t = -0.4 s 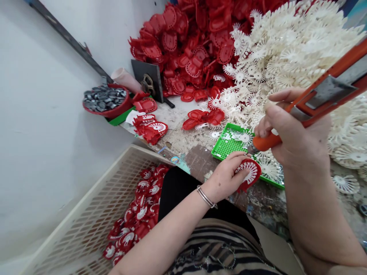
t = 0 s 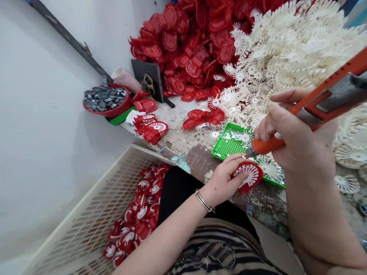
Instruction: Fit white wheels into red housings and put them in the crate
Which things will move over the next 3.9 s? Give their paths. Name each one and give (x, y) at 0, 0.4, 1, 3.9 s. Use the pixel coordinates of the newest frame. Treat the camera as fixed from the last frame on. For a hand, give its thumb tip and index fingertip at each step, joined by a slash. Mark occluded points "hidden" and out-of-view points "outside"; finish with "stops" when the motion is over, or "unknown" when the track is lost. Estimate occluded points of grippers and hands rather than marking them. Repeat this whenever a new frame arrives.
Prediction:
orange electric screwdriver: (321, 103) (321, 116) (308, 120) hidden
red housing with white wheel: (248, 176) (238, 177) (234, 178) hidden
left hand: (248, 174)/(254, 163) (238, 169)/(238, 163) (236, 167)/(236, 165) (167, 208)/(174, 204)
right hand: (267, 106)/(276, 101) (271, 109)/(285, 105) (246, 131)/(259, 120) (161, 168)/(176, 136)

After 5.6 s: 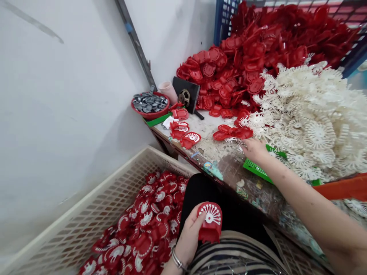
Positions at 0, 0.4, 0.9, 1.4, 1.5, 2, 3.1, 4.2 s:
red housing with white wheel: (209, 222) (205, 219) (204, 221) (200, 216) (198, 216) (201, 216) (204, 216) (209, 212)
white spoked wheel with prongs: hidden (261, 153) (239, 171) (205, 197) (194, 208) (202, 207) (203, 212) (208, 208)
left hand: (206, 211)/(208, 204) (204, 210)/(204, 203) (202, 217)/(202, 207) (195, 207)/(198, 202) (191, 206)/(195, 201) (199, 206)/(200, 199) (202, 204)/(204, 198) (204, 205)/(207, 198)
right hand: (243, 145)/(242, 144) (268, 155)/(265, 155) unknown

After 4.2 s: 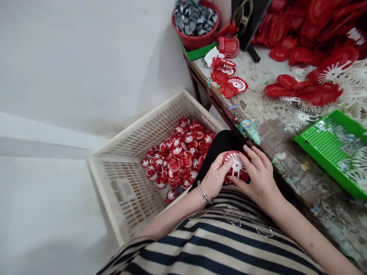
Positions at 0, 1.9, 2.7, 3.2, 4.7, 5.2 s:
red housing with white wheel: (236, 167) (249, 177) (244, 172) (238, 168) (335, 178) (336, 181)
white spoked wheel with prongs: (236, 163) (250, 174) (245, 169) (239, 164) (336, 176) (338, 179)
left hand: (233, 160)/(236, 154) (255, 170)/(247, 163) (250, 166)/(242, 160) (244, 162)/(236, 158) (335, 174)/(345, 167) (335, 178)/(350, 170)
right hand: (232, 172)/(238, 154) outside outside outside unknown

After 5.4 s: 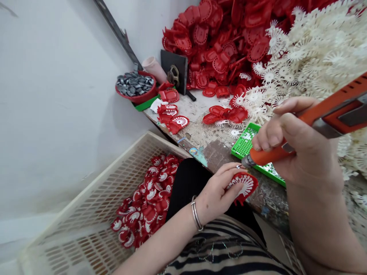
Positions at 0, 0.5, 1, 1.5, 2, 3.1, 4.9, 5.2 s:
orange electric screwdriver: (324, 120) (327, 125) (313, 131) (304, 134) (295, 139) hidden outside outside
red housing with white wheel: (243, 186) (239, 187) (232, 185) (232, 185) (233, 192) (131, 205) hidden hidden
white spoked wheel with prongs: (244, 184) (239, 185) (232, 180) (231, 180) (233, 187) (130, 204) hidden hidden
left hand: (242, 185)/(249, 174) (238, 182)/(242, 171) (233, 173)/(233, 167) (233, 173)/(234, 170) (234, 180)/(235, 180) (139, 205)/(137, 200) (184, 189)/(190, 188) (183, 188)/(188, 187)
right hand: (271, 118)/(285, 113) (281, 121)/(293, 114) (259, 136)/(271, 131) (251, 141)/(262, 133) (235, 146)/(247, 146) unknown

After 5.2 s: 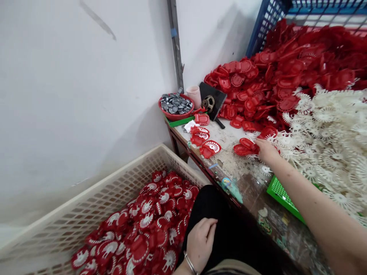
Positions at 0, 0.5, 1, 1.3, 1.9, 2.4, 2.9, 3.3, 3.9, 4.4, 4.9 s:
red plastic housing: (249, 144) (264, 146) (222, 221) (220, 235) (221, 238) (222, 236) stops
left hand: (213, 223)/(217, 223) (216, 222)/(218, 219) (222, 218)/(217, 204) (222, 227)/(218, 215) (222, 229)/(222, 219) (223, 227)/(222, 218) stops
right hand: (254, 146)/(251, 143) (270, 149)/(263, 153) (231, 243)/(228, 243) (265, 204)/(260, 201) (286, 153)/(290, 152) (286, 138)/(289, 138) (283, 160)/(294, 163) (291, 148)/(296, 152) (303, 157)/(305, 151) (303, 149)/(305, 150) (300, 136)/(298, 138)

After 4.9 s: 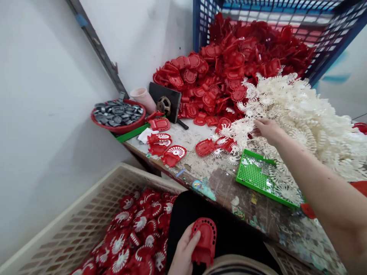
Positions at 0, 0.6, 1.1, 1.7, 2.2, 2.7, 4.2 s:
red plastic housing: (204, 240) (196, 248) (208, 273) outside outside outside outside
white spoked wheel: (253, 128) (193, 256) outside (225, 254) (223, 259) (223, 267) outside
left hand: (200, 231)/(201, 222) (195, 246)/(196, 234) (205, 272)/(206, 252) (206, 261)/(204, 248) (201, 267)/(208, 257) outside/(208, 264) outside
right hand: (252, 122)/(251, 124) (192, 261)/(188, 255) outside (219, 270)/(215, 236) (219, 270)/(212, 241) outside/(212, 248) outside/(202, 270)

